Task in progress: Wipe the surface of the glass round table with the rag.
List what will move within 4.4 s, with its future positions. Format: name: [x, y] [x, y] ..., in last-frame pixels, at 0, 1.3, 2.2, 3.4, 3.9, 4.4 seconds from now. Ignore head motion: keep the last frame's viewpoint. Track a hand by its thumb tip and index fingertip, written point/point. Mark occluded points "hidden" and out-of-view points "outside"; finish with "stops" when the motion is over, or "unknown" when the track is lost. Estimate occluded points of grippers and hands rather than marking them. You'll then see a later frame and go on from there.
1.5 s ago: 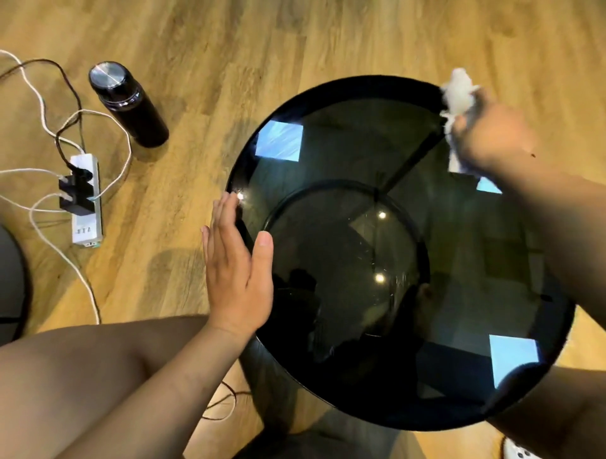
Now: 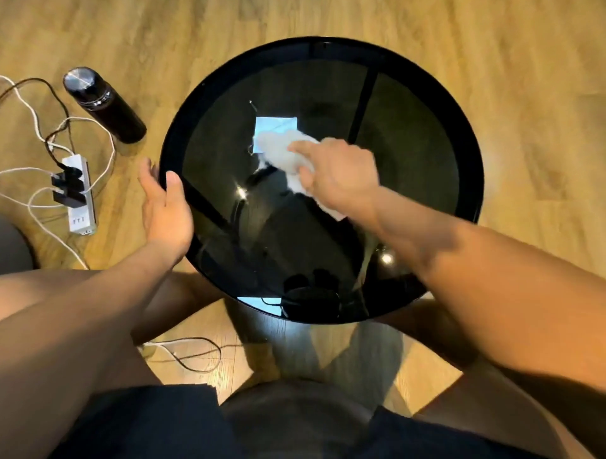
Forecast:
light gray rag: [292, 161] [421, 209] [440, 100] [205, 269] [198, 133] [398, 89]
left hand: [166, 173]/[144, 158] [159, 182]/[168, 185] [159, 183]/[161, 175] [117, 185]/[168, 172] [124, 181]/[173, 168] [154, 175]/[166, 169]
right hand: [305, 166]/[293, 144] [407, 231]/[414, 212] [446, 105]/[449, 86] [189, 283]/[200, 266] [175, 98]/[186, 91] [382, 58]/[392, 58]

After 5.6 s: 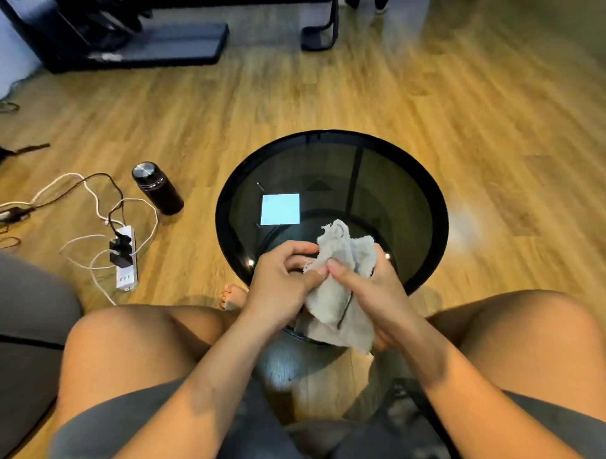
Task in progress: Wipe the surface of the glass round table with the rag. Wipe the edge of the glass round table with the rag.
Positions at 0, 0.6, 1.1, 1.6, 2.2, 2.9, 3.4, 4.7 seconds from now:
light gray rag: [337, 286] [330, 282] [316, 276] [227, 183] [209, 199] [234, 168] [213, 188] [376, 137]
left hand: [324, 266]/[318, 248] [333, 275]/[332, 250] [292, 292]/[291, 239] [231, 176]/[219, 178] [209, 206]/[209, 209] [217, 224]/[206, 229] [197, 185]/[201, 194] [313, 148]/[296, 141]
right hand: [326, 258]/[340, 243] [314, 234]/[317, 241] [347, 213]/[335, 221] [237, 190]/[229, 179] [203, 191]/[209, 197] [230, 168]/[243, 164] [210, 188]/[221, 193] [365, 132]/[370, 143]

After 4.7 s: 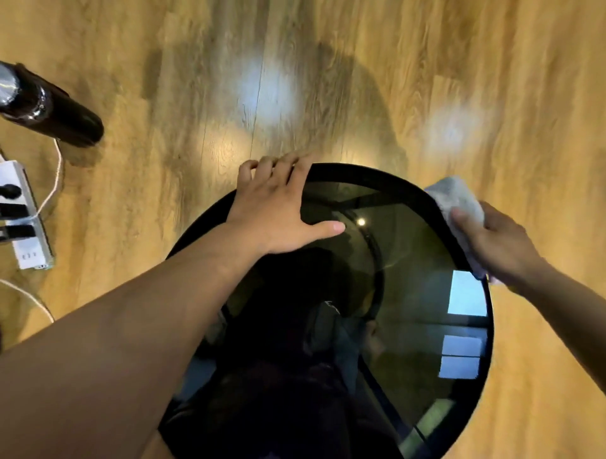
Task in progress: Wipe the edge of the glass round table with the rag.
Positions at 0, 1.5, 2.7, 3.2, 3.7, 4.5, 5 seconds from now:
light gray rag: [456, 208] [494, 262] [171, 250] [215, 368] outside [401, 407] [505, 367]
left hand: [340, 221]/[310, 156] [342, 186]/[295, 154] unknown
right hand: [444, 193]/[439, 198] [494, 265]/[480, 285] [137, 304]/[161, 279] unknown

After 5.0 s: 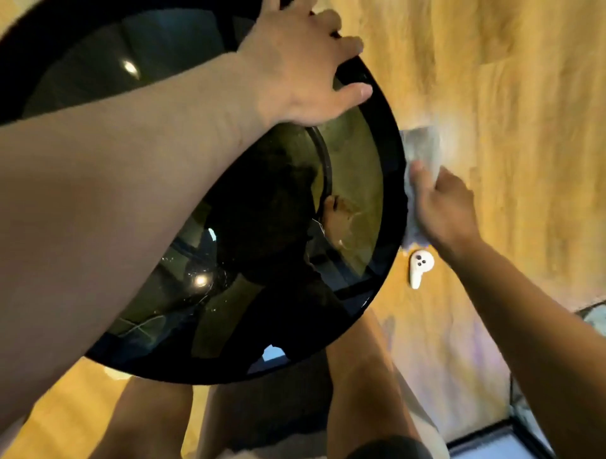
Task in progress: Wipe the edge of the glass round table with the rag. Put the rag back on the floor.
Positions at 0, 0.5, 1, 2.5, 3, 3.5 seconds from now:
light gray rag: [419, 175] [419, 170] [266, 393] [492, 167] [539, 167] [506, 215]
left hand: [364, 82]/[354, 25] [361, 88]/[365, 29] [357, 92]/[356, 39] [507, 156]/[443, 76] [533, 186]/[603, 119] [519, 209]/[523, 169]
right hand: [413, 168]/[407, 195] [418, 169]/[395, 194] [283, 369]/[262, 372] [548, 177]/[491, 161] [576, 189]/[599, 154] [547, 237]/[517, 209]

